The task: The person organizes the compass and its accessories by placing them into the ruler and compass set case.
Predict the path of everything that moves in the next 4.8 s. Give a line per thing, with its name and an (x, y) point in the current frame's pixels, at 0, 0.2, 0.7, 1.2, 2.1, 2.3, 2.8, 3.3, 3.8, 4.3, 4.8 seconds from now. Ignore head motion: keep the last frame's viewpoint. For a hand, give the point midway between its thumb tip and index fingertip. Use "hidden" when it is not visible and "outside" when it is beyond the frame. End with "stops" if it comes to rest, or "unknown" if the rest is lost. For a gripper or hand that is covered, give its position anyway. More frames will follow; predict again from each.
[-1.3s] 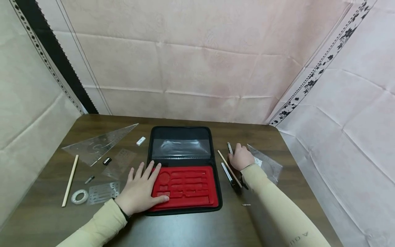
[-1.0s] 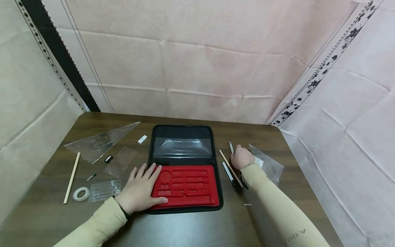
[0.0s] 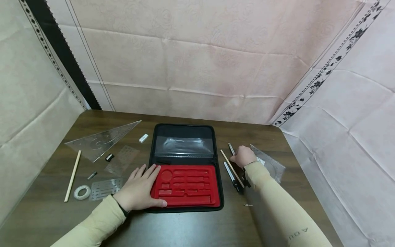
silver compass with black head: (232, 150) (232, 150) (232, 149) (197, 168) (189, 177) stops
right hand: (234, 160) (235, 161) (234, 158) (203, 173) (195, 179) (196, 179) (201, 181) (202, 179) (199, 180) (196, 182) (204, 177)

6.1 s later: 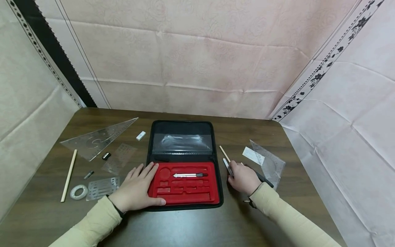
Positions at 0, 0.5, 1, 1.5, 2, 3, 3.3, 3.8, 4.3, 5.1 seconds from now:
silver compass with black head: (228, 168) (225, 169) (226, 171) (225, 167) (190, 178) (187, 181) stops
right hand: (229, 172) (229, 175) (230, 179) (231, 176) (198, 182) (192, 181) (202, 179) (201, 183) (199, 184) (198, 186)

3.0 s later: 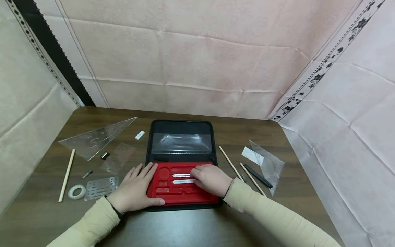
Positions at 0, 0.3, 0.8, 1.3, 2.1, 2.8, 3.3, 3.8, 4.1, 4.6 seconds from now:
white paper card: (252, 156) (252, 156) (252, 156) (252, 156) (252, 156) (252, 156) (252, 156) (251, 154) (250, 154) (249, 148)
right hand: (191, 181) (202, 179) (200, 183) (199, 185) (197, 186) (238, 154) (248, 154) (250, 155) (249, 154) (250, 144)

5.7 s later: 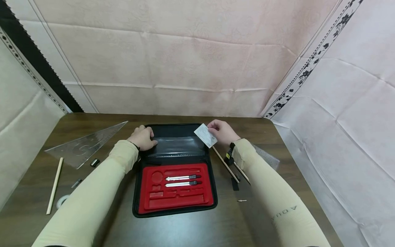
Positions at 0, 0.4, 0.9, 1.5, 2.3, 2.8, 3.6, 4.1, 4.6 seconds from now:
white paper card: (206, 136) (204, 133) (189, 117) (185, 136) (182, 147) stops
left hand: (153, 140) (153, 138) (153, 136) (154, 135) (153, 136) (153, 136) (155, 141) (155, 145) (155, 151)
right hand: (207, 129) (205, 126) (192, 111) (185, 129) (193, 138) (198, 133) (230, 158) (235, 171) (237, 173)

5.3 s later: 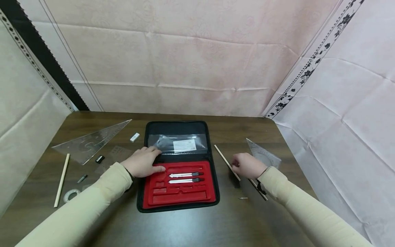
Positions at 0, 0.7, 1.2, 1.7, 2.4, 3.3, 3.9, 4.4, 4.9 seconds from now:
small metal compass attachment: (233, 165) (199, 171) (191, 175) (190, 181) (186, 187) stops
right hand: (231, 167) (197, 174) (188, 179) (188, 183) (187, 190) (192, 193) (195, 189) (237, 163) (247, 169)

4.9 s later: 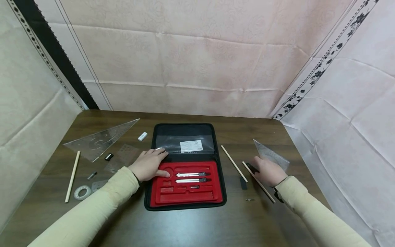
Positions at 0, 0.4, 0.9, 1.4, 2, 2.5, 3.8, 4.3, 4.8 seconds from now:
black mechanical pencil: (254, 169) (254, 169) (254, 168) (222, 160) (189, 168) stops
right hand: (254, 170) (256, 172) (257, 168) (221, 160) (192, 167) (198, 168) (203, 166) (201, 166) (199, 168)

